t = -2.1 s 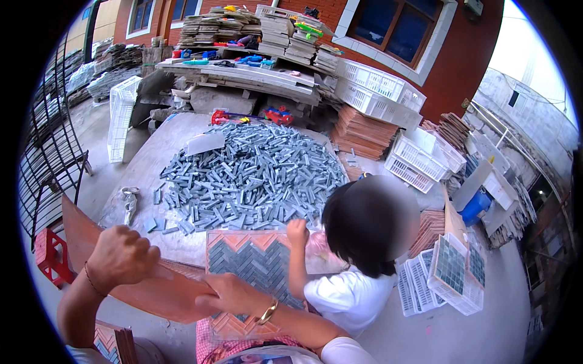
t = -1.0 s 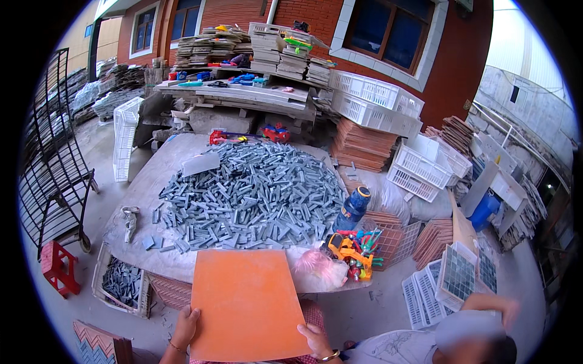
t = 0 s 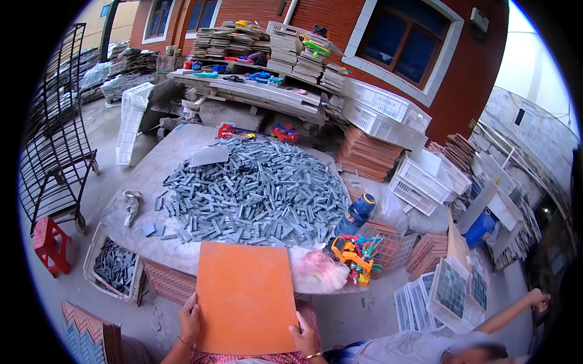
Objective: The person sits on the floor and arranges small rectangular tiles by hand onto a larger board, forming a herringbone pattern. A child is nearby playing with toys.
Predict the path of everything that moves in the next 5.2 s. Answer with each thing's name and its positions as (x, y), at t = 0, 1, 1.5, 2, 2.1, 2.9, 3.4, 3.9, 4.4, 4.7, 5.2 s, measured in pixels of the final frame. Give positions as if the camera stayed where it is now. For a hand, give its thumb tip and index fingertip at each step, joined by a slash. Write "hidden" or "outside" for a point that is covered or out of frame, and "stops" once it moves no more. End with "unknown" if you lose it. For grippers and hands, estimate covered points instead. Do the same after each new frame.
orange herringbone mold tray: (245, 298) (244, 306) (245, 303) (247, 304) (248, 304) (240, 302) (245, 307) (243, 295) (234, 288) (230, 249) hidden
left hand: (196, 307)/(194, 295) (218, 261)/(215, 247) (215, 275)/(207, 255) (211, 285)/(202, 266) (211, 277)/(203, 259) (205, 289)/(194, 276) (208, 292)/(211, 290) (205, 285)/(209, 283) (195, 288)/(198, 282) (174, 268)/(176, 256) (189, 303)/(193, 294)
right hand: (289, 327)/(297, 315) (267, 263)/(275, 251) (269, 270)/(281, 255) (272, 271)/(284, 257) (272, 271)/(284, 257) (262, 285)/(272, 270) (283, 301)/(283, 304) (277, 295)/(272, 293) (268, 294)/(266, 291) (277, 275)/(279, 263) (282, 304)/(276, 296)

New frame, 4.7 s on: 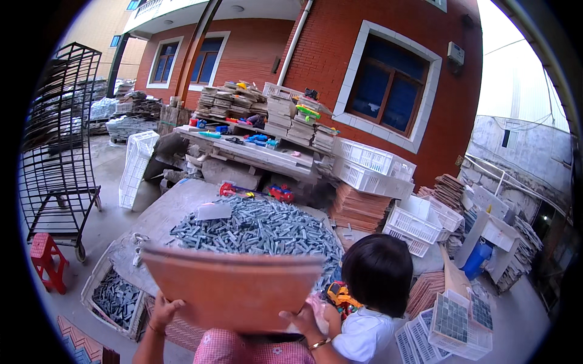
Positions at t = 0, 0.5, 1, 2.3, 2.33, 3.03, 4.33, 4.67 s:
orange herringbone mold tray: (232, 293) hidden hidden hidden hidden (240, 337) stops
orange herringbone mold tray: hidden (236, 342) (241, 336) (239, 335) (239, 335) (235, 301) (244, 254) (244, 254)
left hand: (184, 302)/(186, 293) (193, 338)/(198, 330) (194, 333)/(198, 325) (198, 348)/(188, 330) (197, 347)/(187, 330) (148, 283)/(171, 263) (230, 337)/(225, 312) (231, 344)/(223, 321)
right hand: (278, 314)/(280, 304) (282, 342)/(277, 334) (285, 338)/(276, 328) (269, 347)/(281, 330) (271, 347)/(283, 330) (339, 302)/(309, 287) (257, 318)/(270, 296) (235, 347)/(245, 322)

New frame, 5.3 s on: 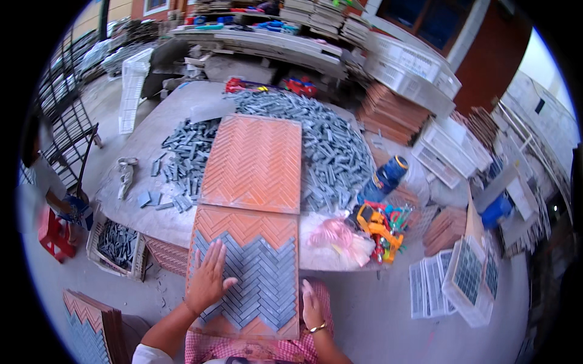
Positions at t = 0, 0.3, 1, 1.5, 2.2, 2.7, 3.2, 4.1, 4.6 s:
left hand: (238, 282)/(223, 248) (239, 275)/(225, 242) (240, 277)/(227, 246) (245, 285)/(229, 256) (229, 296)/(220, 270) (259, 321)/(250, 290) (269, 329)/(262, 294) (284, 337)/(284, 308) (280, 343)/(285, 315)
right hand: (304, 292)/(302, 283) (306, 293)/(289, 287) (310, 286)/(289, 284) (316, 290)/(297, 284) (316, 293)/(295, 286) (307, 296)/(289, 290) (301, 297)/(276, 295) (313, 299)/(285, 293) (313, 299)/(285, 293)

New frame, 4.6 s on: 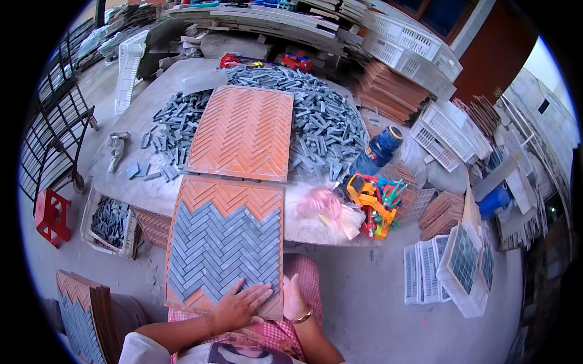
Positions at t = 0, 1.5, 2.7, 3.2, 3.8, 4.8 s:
small gray rectangular tile: hidden hidden hidden hidden (260, 230) (223, 278)
left hand: (264, 322)/(269, 291) (275, 304)/(272, 272) (160, 278)/(151, 257) (160, 278)/(150, 257) (163, 278)/(153, 257) (214, 278)/(219, 271)
right hand: (298, 274)/(270, 268) (296, 272)/(272, 266) (263, 226)/(260, 219) (267, 232)/(271, 226) (260, 238)/(262, 230) (230, 283)/(226, 271)

